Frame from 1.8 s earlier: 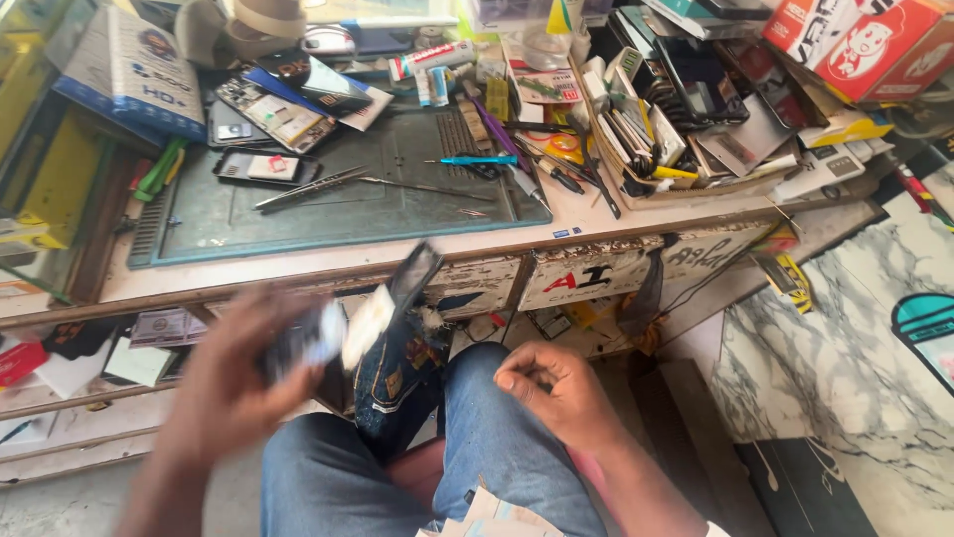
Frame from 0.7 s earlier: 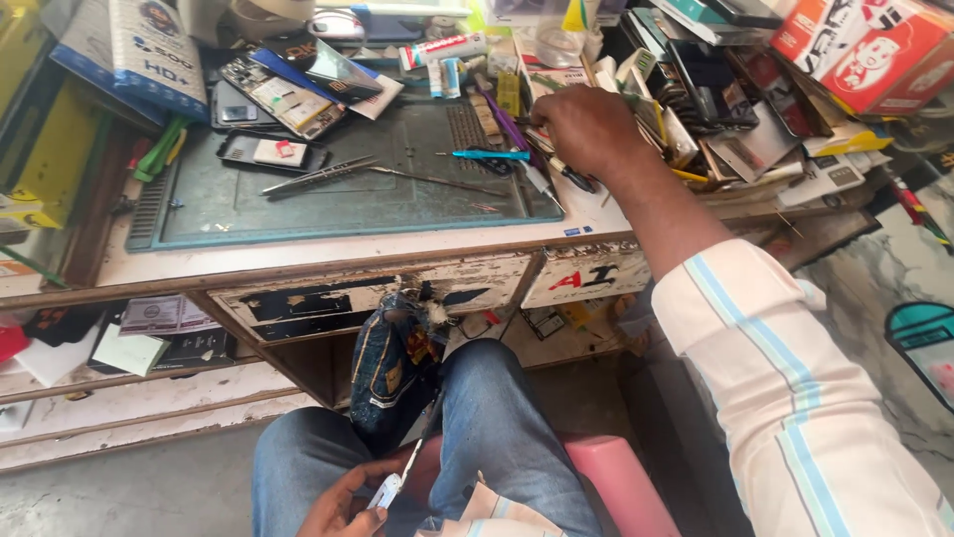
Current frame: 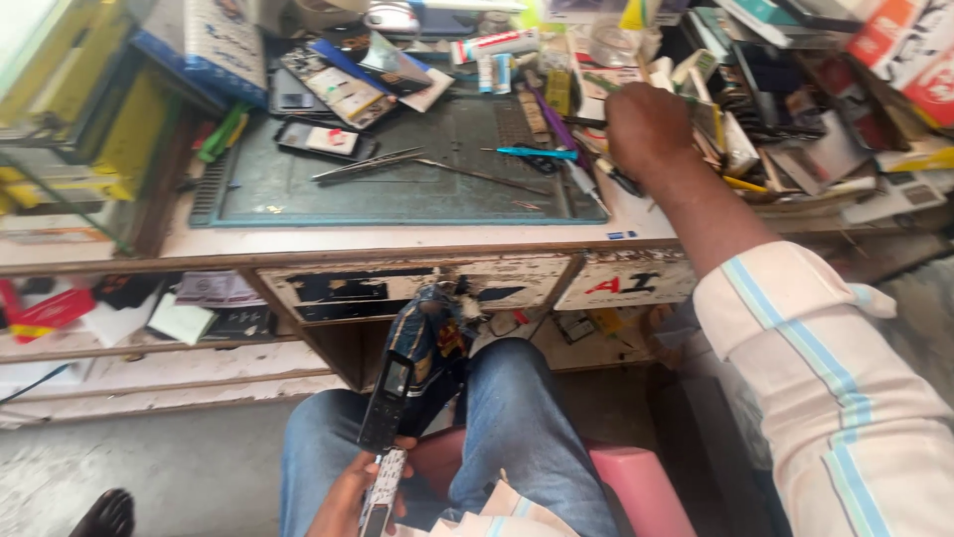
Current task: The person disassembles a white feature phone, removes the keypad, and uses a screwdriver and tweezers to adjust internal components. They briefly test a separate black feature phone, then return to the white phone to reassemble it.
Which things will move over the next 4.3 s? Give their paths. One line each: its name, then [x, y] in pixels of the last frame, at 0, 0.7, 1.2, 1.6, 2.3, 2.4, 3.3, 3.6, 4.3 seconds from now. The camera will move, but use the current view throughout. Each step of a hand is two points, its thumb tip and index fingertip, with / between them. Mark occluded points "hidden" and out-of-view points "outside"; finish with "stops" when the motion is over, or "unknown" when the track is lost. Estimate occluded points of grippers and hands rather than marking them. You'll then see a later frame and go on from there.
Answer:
white feature phone body: [382, 495] [392, 500] [427, 502] [437, 489] [445, 514] [442, 514] [443, 521] [444, 531] [424, 525]
black phone front cover with keypad: [386, 403] [384, 391] [400, 384] [425, 389] [431, 393] [425, 394] [443, 401] [443, 408] [407, 399]
black tweezers with white end: hidden [657, 75] [646, 239] [528, 424] [541, 450] [535, 466] [506, 534] [516, 495] [622, 274]
left hand: [376, 467]/[402, 445] [402, 465]/[416, 430] [443, 475]/[451, 426] [456, 490]/[463, 430] [455, 484]/[440, 460] [453, 484]/[440, 455] [464, 491]/[467, 468] [471, 496]/[471, 476] [450, 489]/[434, 458]
right hand: [624, 125]/[617, 124] [639, 67]/[648, 57] [647, 230]/[651, 225] [506, 429]/[502, 410] [519, 457]/[520, 436] [507, 470]/[511, 450] [464, 505]/[471, 490] [473, 493]/[479, 479] [606, 306]/[616, 283]

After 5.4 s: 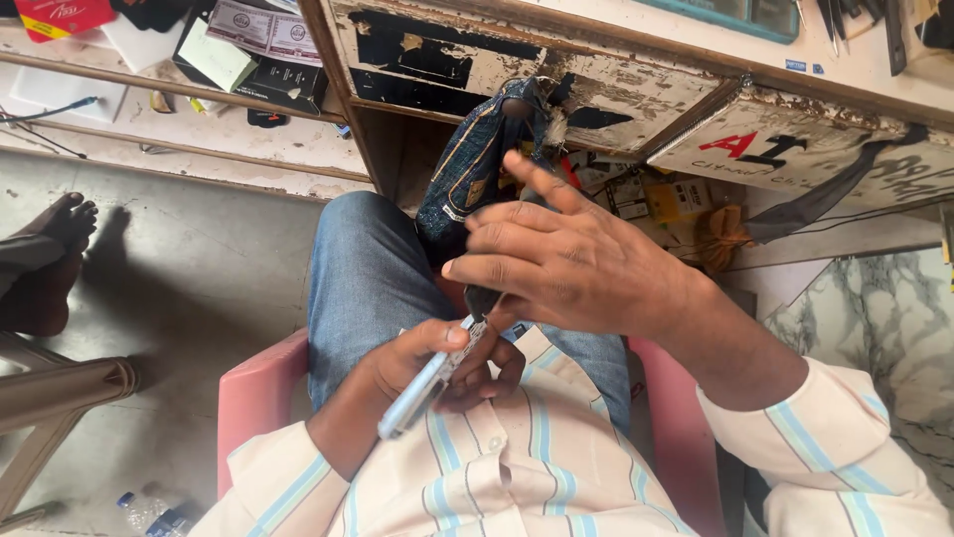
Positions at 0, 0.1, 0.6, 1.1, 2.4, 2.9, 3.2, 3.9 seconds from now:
white feature phone body: [429, 379] [418, 369] [424, 271] [424, 271] [412, 290] [421, 313] [432, 336] [436, 321]
black phone front cover with keypad: [486, 295] [488, 292] [516, 283] [502, 305] [487, 311] [469, 354] stops
left hand: [457, 317]/[529, 344] [440, 284]/[531, 338] [465, 287]/[466, 251] [453, 281]/[470, 275] [440, 298]/[457, 290] [459, 316]/[459, 299] [485, 334]/[465, 295] [493, 355]/[464, 284]
right hand: [488, 324]/[447, 263] [490, 322]/[462, 254] [493, 308]/[499, 226] [476, 324]/[475, 260] [465, 330]/[469, 270] [464, 337]/[459, 284] [472, 328]/[459, 277] [473, 332]/[458, 271]

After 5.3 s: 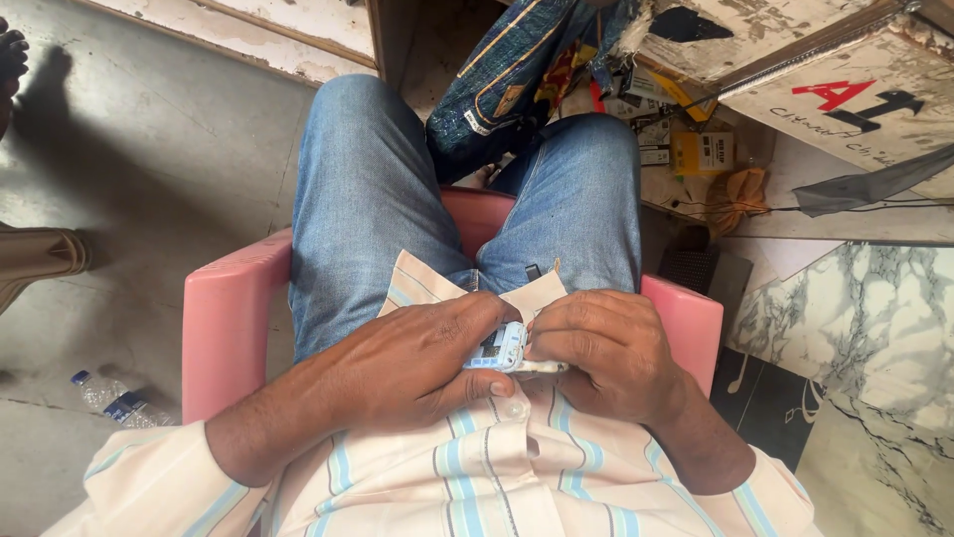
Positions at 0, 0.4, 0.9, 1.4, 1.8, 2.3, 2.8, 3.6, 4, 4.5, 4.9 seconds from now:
white feature phone body: [489, 349] [494, 338] [511, 347] [516, 347] [530, 315] [543, 300] [543, 291] [533, 314] [512, 322] [504, 297] [503, 293]
black phone front cover with keypad: [549, 365] [555, 341] [573, 357] [574, 354] [568, 313] [573, 298] [578, 283] [576, 315] [581, 329] [577, 304] [576, 311]
left hand: [514, 389]/[506, 330] [517, 375]/[509, 315] [536, 406]/[531, 308] [535, 403]/[551, 297] [542, 364]/[558, 273] [555, 355]/[563, 253] [560, 340]/[568, 253] [565, 340]/[539, 302] [547, 347]/[519, 312] [520, 334]/[520, 247] [518, 325]/[516, 245]
right hand: [535, 367]/[537, 348] [524, 356]/[550, 332] [527, 380]/[556, 336] [531, 376]/[554, 335] [554, 345]/[554, 328] [564, 315]/[525, 284] [566, 312]/[557, 294] [563, 332]/[593, 310] [559, 342]/[575, 316] [569, 308]/[577, 284] [539, 361]/[552, 281]

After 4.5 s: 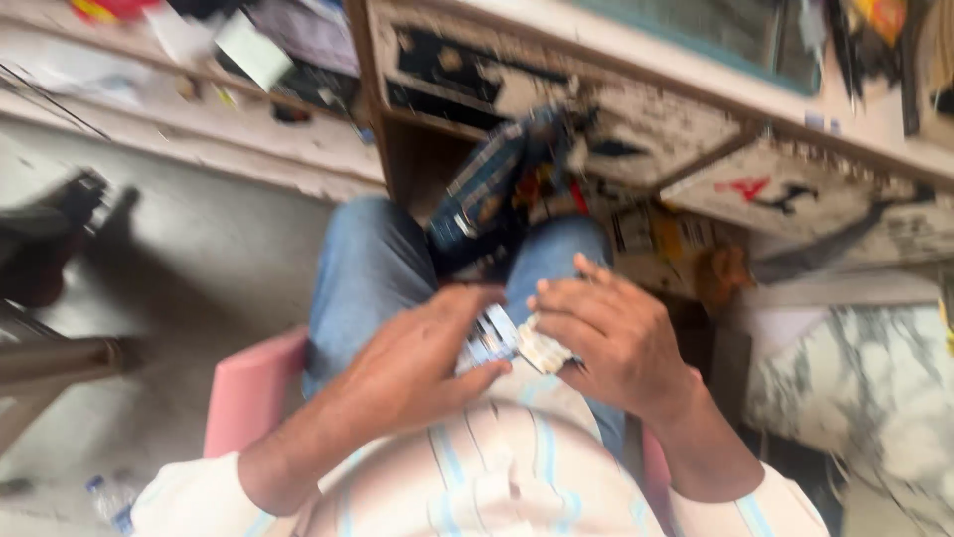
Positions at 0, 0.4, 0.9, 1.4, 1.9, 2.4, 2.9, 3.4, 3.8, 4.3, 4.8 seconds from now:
white feature phone body: [484, 342] [482, 337] [478, 327] [480, 335] [477, 338] [476, 318] [446, 334] [441, 335] [445, 331] [451, 330] [464, 329]
black phone front cover with keypad: [547, 345] [545, 350] [537, 341] [540, 351] [537, 348] [564, 308] [506, 250] [498, 244] [495, 238] [492, 239] [514, 232]
grey-handled screwdriver: [812, 27] [812, 27] [812, 27] [812, 27] [812, 27] [812, 27] [812, 27] [812, 27] [812, 27] [812, 27] outside
left hand: [500, 373]/[497, 299] [497, 365]/[492, 296] [497, 350]/[485, 283] [499, 354]/[495, 295] [496, 361]/[496, 306] [501, 340]/[481, 296] [482, 300]/[471, 298] [467, 280]/[482, 283] [432, 257]/[479, 277] [441, 276]/[486, 270] [465, 275]/[499, 286]
right hand: [542, 349]/[544, 327] [516, 396]/[523, 325] [501, 380]/[521, 311] [507, 393]/[524, 313] [513, 397]/[528, 314] [608, 300]/[641, 229] outside outside outside outside [817, 34]/outside

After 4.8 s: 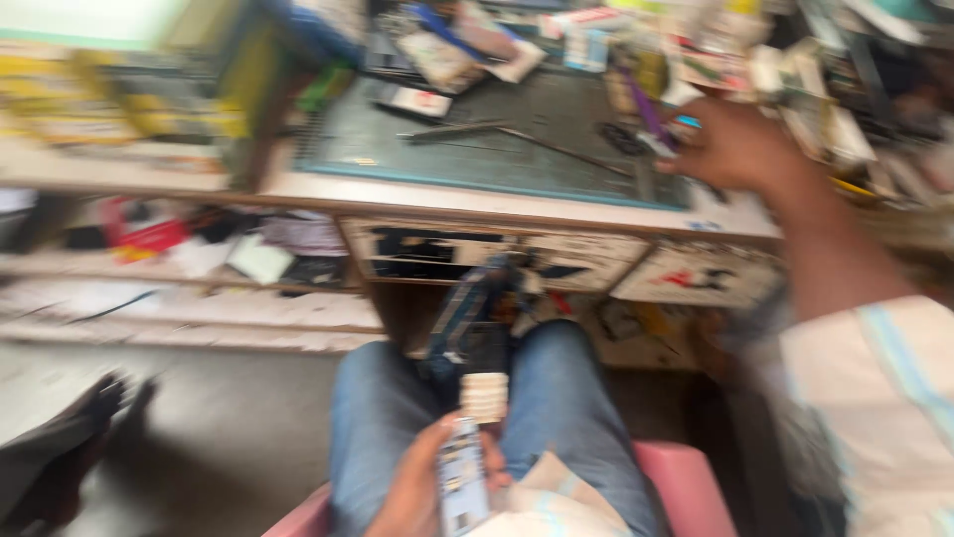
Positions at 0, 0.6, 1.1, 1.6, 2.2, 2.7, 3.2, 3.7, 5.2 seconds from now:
white feature phone body: [461, 477] [458, 478] [443, 487] [434, 468] [418, 436] stops
black phone front cover with keypad: [484, 373] [482, 371] [461, 379] [469, 392] [447, 377] [449, 377] [436, 380] [438, 384] [434, 375]
grey-handled screwdriver: [662, 146] [607, 396] [505, 471] [485, 472] [458, 431] [458, 426] [441, 422] hidden [463, 425]
left hand: [450, 424]/[483, 426] [470, 436]/[488, 432] [456, 451]/[475, 443] [453, 460]/[457, 416] [433, 431]/[443, 405] [436, 429]/[444, 413] [429, 426]/[437, 428] [423, 431]/[431, 429] [423, 424]/[427, 408]
right hand: [664, 171]/[678, 121] [606, 402]/[626, 378] [502, 473]/[490, 446] [487, 476]/[478, 457] [460, 431]/[457, 431] [455, 424]/[456, 428] [435, 423]/[439, 433] [456, 439]/[434, 414] [451, 416]/[459, 442]

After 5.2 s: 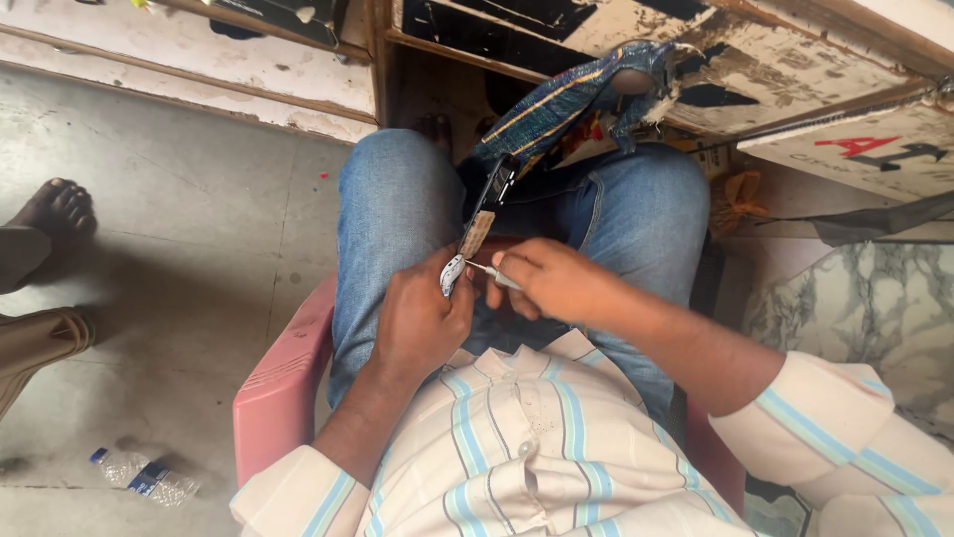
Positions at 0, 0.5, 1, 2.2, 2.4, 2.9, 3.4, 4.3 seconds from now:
white feature phone body: [452, 276] [448, 270] [441, 316] [518, 327] stops
black phone front cover with keypad: [487, 209] [487, 213] [493, 207] [607, 257] stops
grey-handled screwdriver: [508, 279] [510, 281] [514, 284] [588, 291] [594, 292] [586, 295] [590, 291] [717, 280]
left hand: [464, 270]/[468, 249] [464, 275]/[470, 268] [470, 275]/[485, 268] [558, 301]/[569, 308] [559, 302]/[569, 309] [559, 302]/[568, 312] [560, 303]/[571, 309] [564, 305]/[577, 304]
right hand: [494, 263]/[495, 294] [500, 289]/[496, 267] [497, 297]/[498, 266] [576, 304]/[599, 267] [579, 300]/[596, 267] [577, 306]/[598, 269] [578, 302]/[603, 262] [682, 283]/[714, 244]

